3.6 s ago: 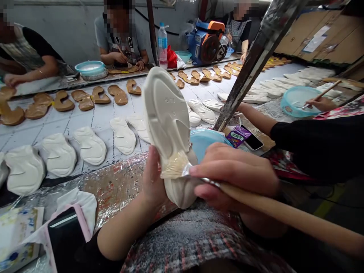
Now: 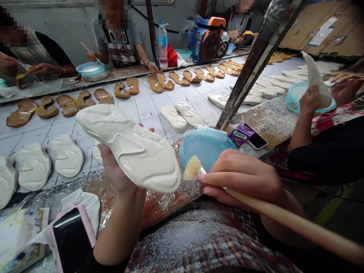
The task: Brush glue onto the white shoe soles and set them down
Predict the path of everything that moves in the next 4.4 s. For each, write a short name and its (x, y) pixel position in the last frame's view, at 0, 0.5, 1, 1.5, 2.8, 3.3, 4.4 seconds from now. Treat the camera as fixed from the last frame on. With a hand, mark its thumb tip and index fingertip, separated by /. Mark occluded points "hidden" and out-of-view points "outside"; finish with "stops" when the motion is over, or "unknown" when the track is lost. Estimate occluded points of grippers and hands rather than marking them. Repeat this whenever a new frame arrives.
wooden-handled glue brush: (256, 205) (255, 203) (231, 230) (270, 187) (254, 194) (247, 221) (261, 245)
white shoe sole: (131, 148) (145, 153) (156, 154) (139, 130) (130, 130) stops
white shoe sole: (173, 118) (173, 118) (173, 118) (173, 118) (170, 150) (159, 147) (156, 136)
left hand: (98, 139)/(131, 119) (112, 137)/(147, 124) (132, 143)/(156, 134) (146, 123)/(142, 125) (148, 154)/(184, 154) (134, 157)/(182, 154) (133, 136)/(168, 132)
right hand: (200, 185)/(200, 182) (211, 206)/(202, 202) (188, 210)/(194, 208) (218, 172)/(215, 178) (201, 186)/(199, 181) (188, 197)/(190, 196) (195, 235)/(191, 222)

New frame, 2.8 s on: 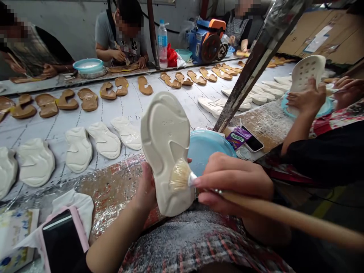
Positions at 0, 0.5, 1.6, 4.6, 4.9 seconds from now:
wooden-handled glue brush: (253, 205) (246, 233) (262, 261) (220, 246) (217, 239)
white shoe sole: (168, 154) (157, 151) (153, 140) hidden (113, 149)
left hand: (145, 158)/(183, 158) (131, 161)/(180, 158) (130, 139)/(167, 135) unknown
right hand: (199, 194)/(197, 188) (186, 204)/(187, 204) (193, 249)/(189, 232) (179, 217)/(183, 208) (181, 195)/(184, 196)

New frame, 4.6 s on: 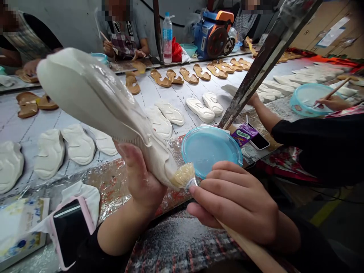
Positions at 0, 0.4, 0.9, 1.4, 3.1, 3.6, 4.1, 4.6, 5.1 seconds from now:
wooden-handled glue brush: (230, 231) (225, 226) (270, 189) (289, 243) (273, 177) (225, 152) (258, 199) (260, 216) (260, 211)
white shoe sole: hidden (122, 139) (154, 146) (147, 153) (113, 129) stops
white shoe sole: (200, 110) (200, 110) (200, 110) (200, 110) (188, 111) (162, 126) (176, 146) (169, 142) (159, 142)
right hand: (189, 204)/(192, 196) (189, 185)/(192, 186) (202, 181)/(204, 180) (241, 229)/(220, 220) (225, 164)/(224, 169) (203, 156)/(213, 165) (204, 185)/(203, 180) (196, 191)/(199, 192) (212, 202)/(209, 199)

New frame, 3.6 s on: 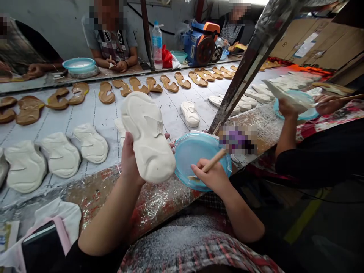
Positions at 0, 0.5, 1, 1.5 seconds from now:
wooden-handled glue brush: (213, 162) (238, 237) (241, 257) (241, 250)
white shoe sole: (147, 137) (159, 161) (150, 158) (139, 158)
left hand: (126, 131)/(159, 129) (128, 173)/(178, 167) (110, 170)/(170, 164) (103, 152)/(156, 148)
right hand: (192, 166)/(202, 176) (181, 215)/(181, 210) (172, 222)/(176, 222) (188, 238)/(188, 231)

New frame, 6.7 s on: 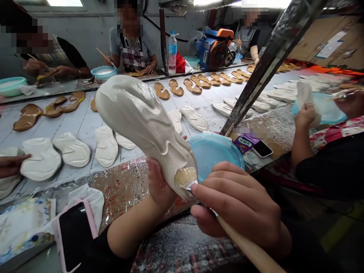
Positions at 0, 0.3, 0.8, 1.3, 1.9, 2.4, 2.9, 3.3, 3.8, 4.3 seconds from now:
wooden-handled glue brush: (230, 231) (231, 231) (247, 213) (266, 226) (236, 230) (272, 193) (246, 166) (234, 163) (264, 201) (273, 222)
white shoe sole: (148, 135) (132, 135) hidden hidden (180, 152) (141, 129) stops
white shoe sole: (176, 120) (176, 120) (176, 120) (176, 120) (176, 120) (176, 120) (176, 124) (184, 137) (202, 146) (182, 139)
left hand: (143, 152)/(171, 133) (134, 146)/(158, 137) (116, 140)/(135, 123) (131, 137)/(162, 127) (146, 141)/(172, 135) (133, 127)/(136, 128) (169, 123)/(169, 123) (152, 138)/(179, 141) (169, 160)/(184, 154) (155, 148)/(196, 150)
right hand: (196, 208)/(193, 197) (195, 199)/(197, 198) (203, 187)/(203, 184) (220, 209)/(212, 205) (196, 196)/(197, 203) (219, 174)/(219, 180) (215, 161)/(220, 172) (212, 161)/(219, 174) (203, 183)/(203, 179) (226, 204)/(220, 207)

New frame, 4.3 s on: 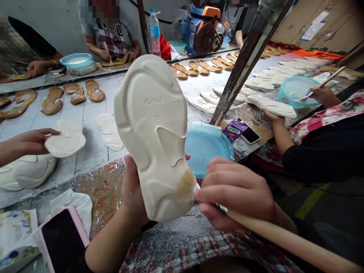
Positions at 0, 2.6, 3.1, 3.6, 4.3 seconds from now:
wooden-handled glue brush: (253, 224) (218, 151) (208, 235) (214, 236) (245, 190)
white shoe sole: (156, 138) (103, 181) (115, 144) (84, 136) (123, 149)
left hand: (127, 151)/(177, 147) (101, 143)/(127, 130) (97, 148)/(144, 123) (96, 152)/(87, 128) (93, 145)/(132, 121)
right hand: (205, 209)/(201, 209) (197, 155)/(206, 166) (168, 224)/(171, 195) (177, 206)/(181, 202) (183, 184)/(185, 180)

